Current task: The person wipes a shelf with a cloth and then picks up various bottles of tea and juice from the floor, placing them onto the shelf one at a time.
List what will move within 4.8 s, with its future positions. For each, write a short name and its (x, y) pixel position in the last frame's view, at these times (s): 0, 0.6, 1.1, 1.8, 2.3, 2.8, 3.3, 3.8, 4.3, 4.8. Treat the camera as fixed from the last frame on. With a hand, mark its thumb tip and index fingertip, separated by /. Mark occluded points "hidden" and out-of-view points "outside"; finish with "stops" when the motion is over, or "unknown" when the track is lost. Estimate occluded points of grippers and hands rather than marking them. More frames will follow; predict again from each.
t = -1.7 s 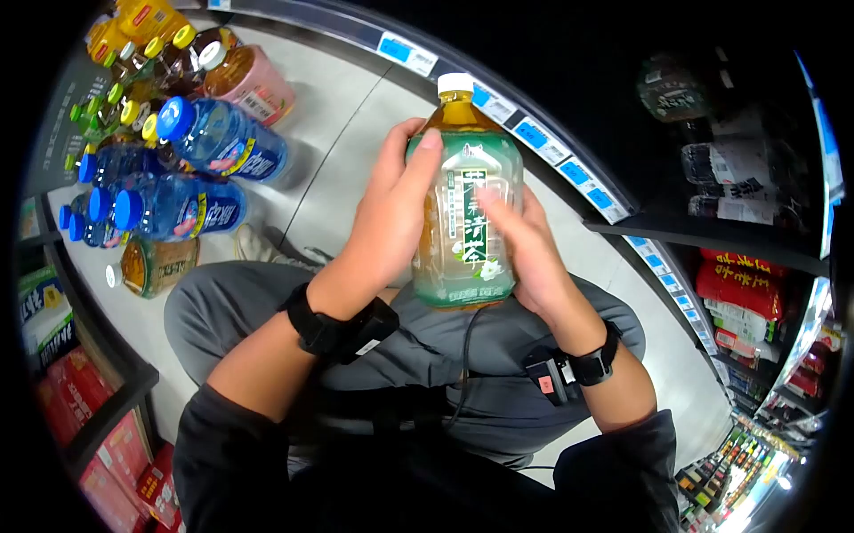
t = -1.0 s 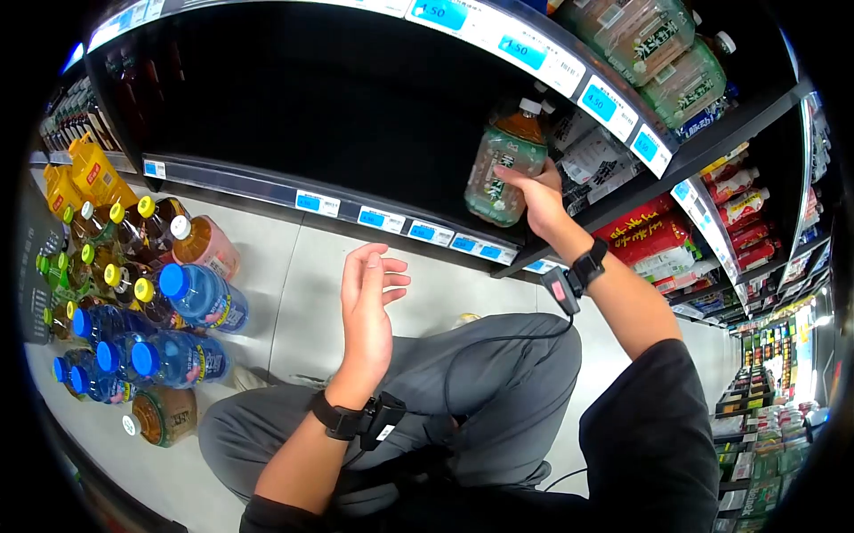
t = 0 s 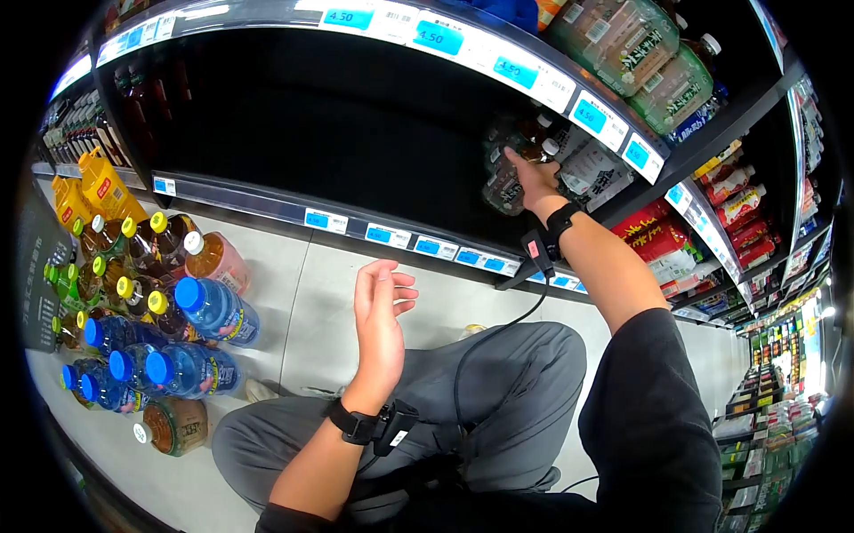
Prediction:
green-label jasmine tea bottle: (173, 425) (173, 425) (173, 425) (169, 419) (164, 510) (258, 435) (463, 316) (456, 278) (508, 203) (519, 199)
left hand: (381, 266)/(396, 261) (384, 259)/(392, 251) (125, 456)/(115, 406) (182, 429)/(159, 410) (169, 522)/(140, 517) (287, 505)/(170, 461) (507, 345)/(463, 250) (445, 298)/(402, 226) (330, 270)/(318, 247) unknown
right hand: (505, 154)/(545, 158) (513, 157)/(506, 147) (554, 235)/(513, 210) (458, 281)/(442, 283) (438, 315)/(426, 316) (464, 414)/(462, 338) (500, 356)/(517, 266) (459, 310)/(495, 240) (503, 209)/(532, 183) (516, 207)/(539, 175)

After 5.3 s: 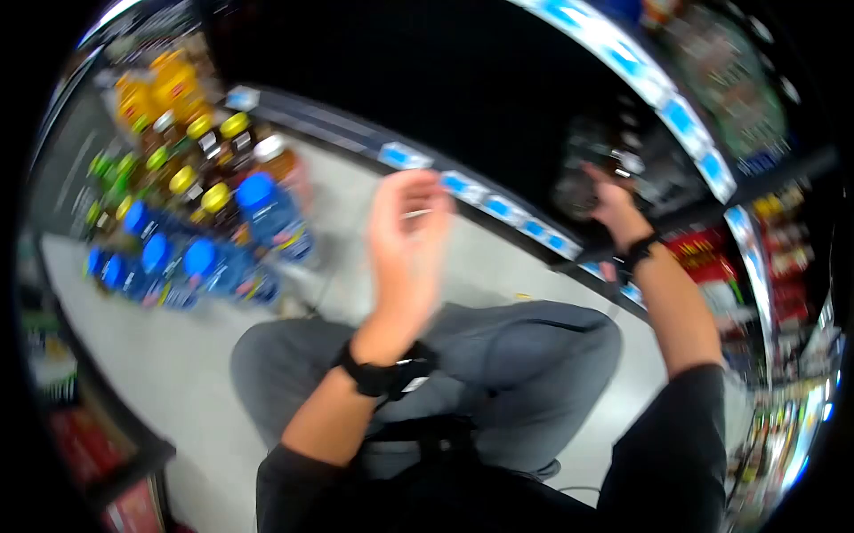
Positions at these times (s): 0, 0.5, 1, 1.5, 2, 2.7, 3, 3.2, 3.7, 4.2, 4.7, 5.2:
left hand: (446, 196)/(438, 174) (443, 198)/(432, 175) (432, 194)/(425, 172) (428, 194)/(421, 174) (429, 196)/(423, 178) (444, 200)/(439, 185) (442, 204)/(437, 188) (441, 204)/(436, 189) (434, 190)/(430, 175) (92, 142)/(96, 132) (122, 116)/(122, 120) (175, 122)/(170, 119)
right hand: (584, 161)/(584, 161) (591, 160)/(588, 167) (611, 183)/(600, 180) (561, 200)/(525, 168) (499, 199)/(479, 184) unknown

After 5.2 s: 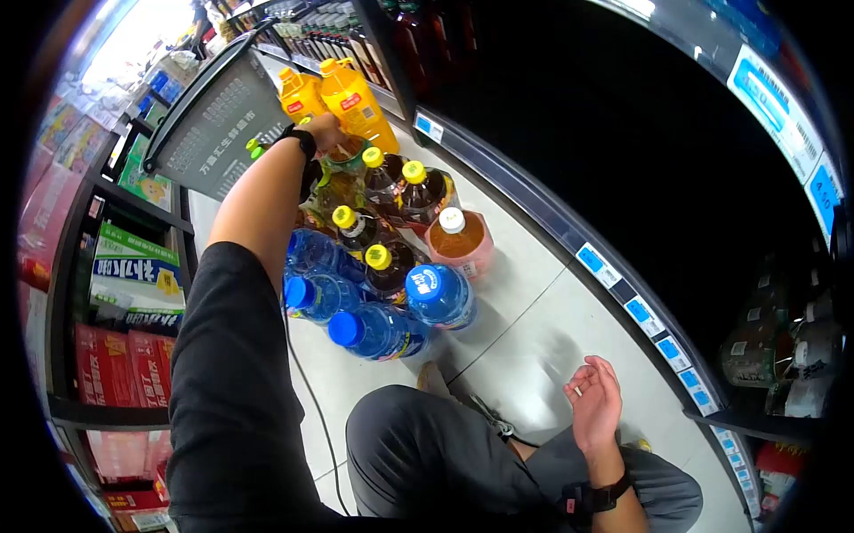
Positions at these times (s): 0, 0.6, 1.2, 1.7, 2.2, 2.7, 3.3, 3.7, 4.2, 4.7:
green-label jasmine tea bottle: (347, 157) (333, 122) (639, 472) (720, 449) (748, 376) (749, 270) (762, 238) (762, 247) (754, 252) (757, 253)
left hand: (346, 136)/(341, 129) (314, 84)/(307, 75) (736, 368)/(738, 273) unknown
right hand: (603, 364)/(588, 357) (601, 370)/(588, 364) (619, 461)/(669, 393) (671, 475)/(712, 413) (709, 409)/(741, 376) unknown

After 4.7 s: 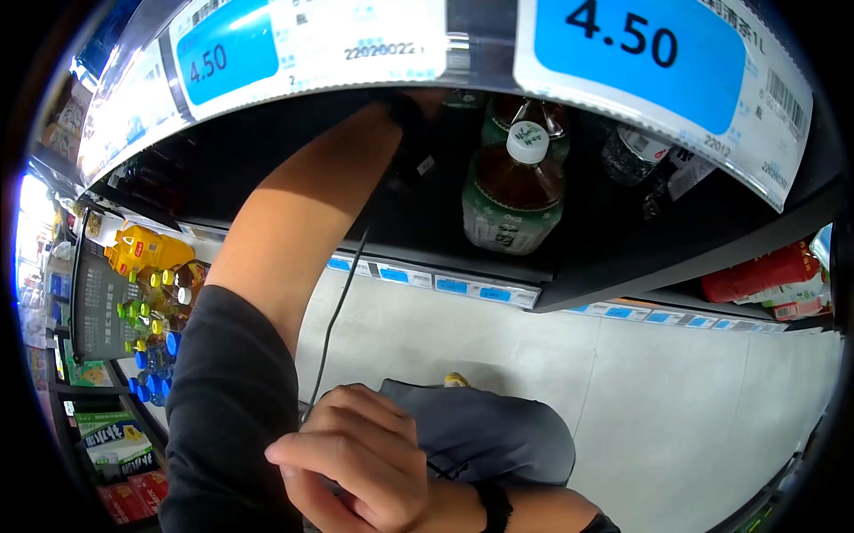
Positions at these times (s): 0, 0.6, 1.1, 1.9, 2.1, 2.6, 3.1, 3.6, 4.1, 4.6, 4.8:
green-label jasmine tea bottle: (463, 100) (462, 89) (462, 79) stops
pink-label tea bottle: (219, 303) (219, 303) (219, 303) (219, 303) (214, 304) (215, 301) (214, 305) (313, 344) (314, 379) (316, 367) (323, 365)
left hand: (460, 51)/(447, 35) (453, 44)/(442, 31) (203, 167)/(216, 150) (166, 300)/(165, 291) (187, 300)/(187, 290) (190, 293)/(188, 282) (165, 305)/(164, 289) (243, 392)/(245, 378) (299, 433)/(261, 398) (319, 428)/(247, 366) (333, 427)/(250, 371)
right hand: (294, 442)/(278, 436) (324, 404)/(314, 397) (353, 323)/(351, 311) (315, 310)/(309, 307) (313, 314)/(306, 308) (308, 316)/(301, 311) (302, 331)/(309, 325) (360, 320)/(326, 321) (335, 341)/(281, 343) (353, 329)/(321, 327) (363, 321)/(335, 319)

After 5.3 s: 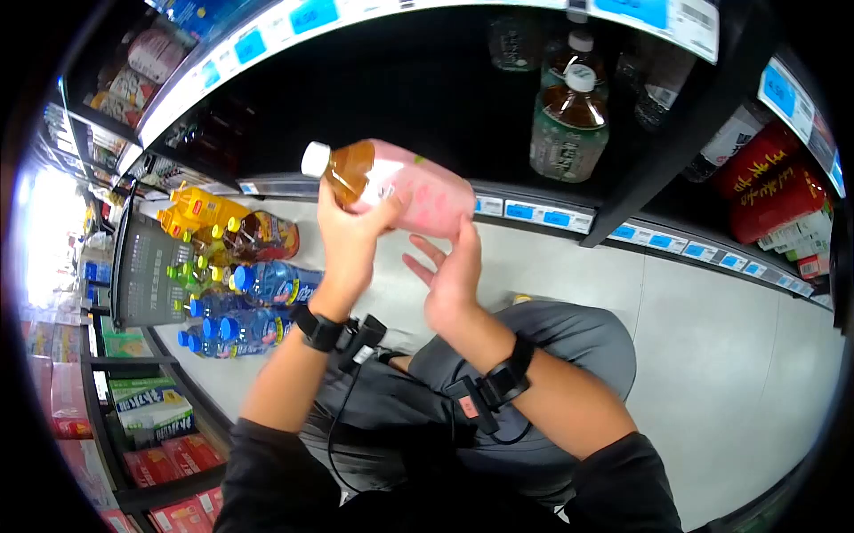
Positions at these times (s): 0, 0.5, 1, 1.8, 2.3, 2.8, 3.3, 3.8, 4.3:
pink-label tea bottle: (398, 187) (468, 87) (490, 74) (505, 63) stops
yellow-capped iced tea bottle: (263, 236) (263, 236) (263, 236) (263, 236) (263, 236) (263, 236) (263, 236) (262, 237) (254, 203)
left hand: (406, 191)/(368, 161) (488, 77)/(442, 59) (512, 54)/(481, 47) (519, 42)/(513, 39) (299, 112)/(304, 107) (188, 234)/(192, 233) (223, 207)/(218, 215) (243, 222)/(235, 223) (226, 178)/(222, 168)
right hand: (465, 213)/(444, 211) (433, 236)/(427, 230) (489, 206)/(488, 198) (481, 192)/(475, 186) (466, 188)/(462, 179) (430, 213)/(426, 211) (429, 213)/(424, 213) (424, 217)/(420, 216) (403, 233)/(400, 232)

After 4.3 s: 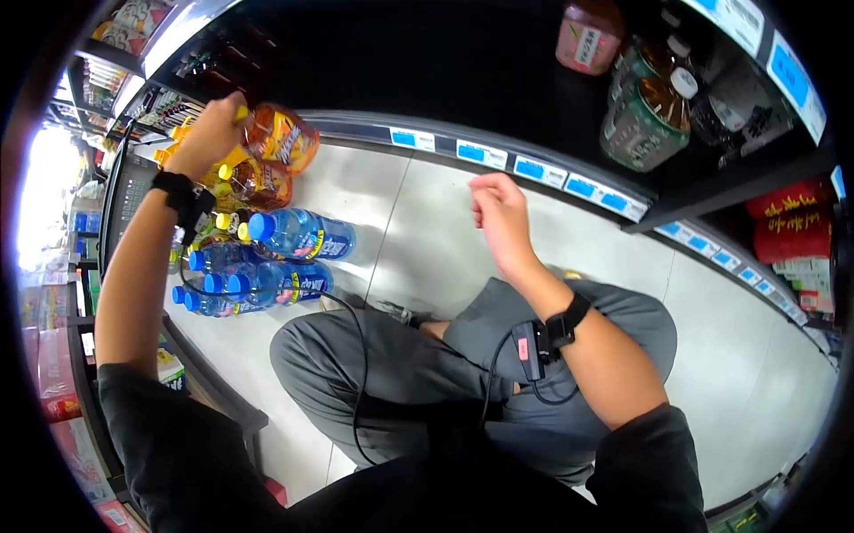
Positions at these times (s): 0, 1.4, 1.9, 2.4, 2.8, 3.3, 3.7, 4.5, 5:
yellow-capped iced tea bottle: (278, 137) (450, 66) (450, 66) (450, 66) (450, 66) (450, 66) (450, 66) (443, 66) (481, 56)
left hand: (246, 106)/(242, 94) (419, 117)/(414, 94) (410, 167)/(409, 151) (454, 167)/(437, 144) (382, 164)/(362, 124) (367, 172)/(361, 149) (349, 171)/(344, 145) stops
right hand: (466, 187)/(461, 185) (447, 215)/(448, 210) (455, 209)/(451, 204) (461, 207)/(455, 201) (466, 196)/(469, 180) (474, 204)/(475, 197) (486, 200)/(492, 190) (406, 75)/(346, 33) (463, 63)/(415, 15)

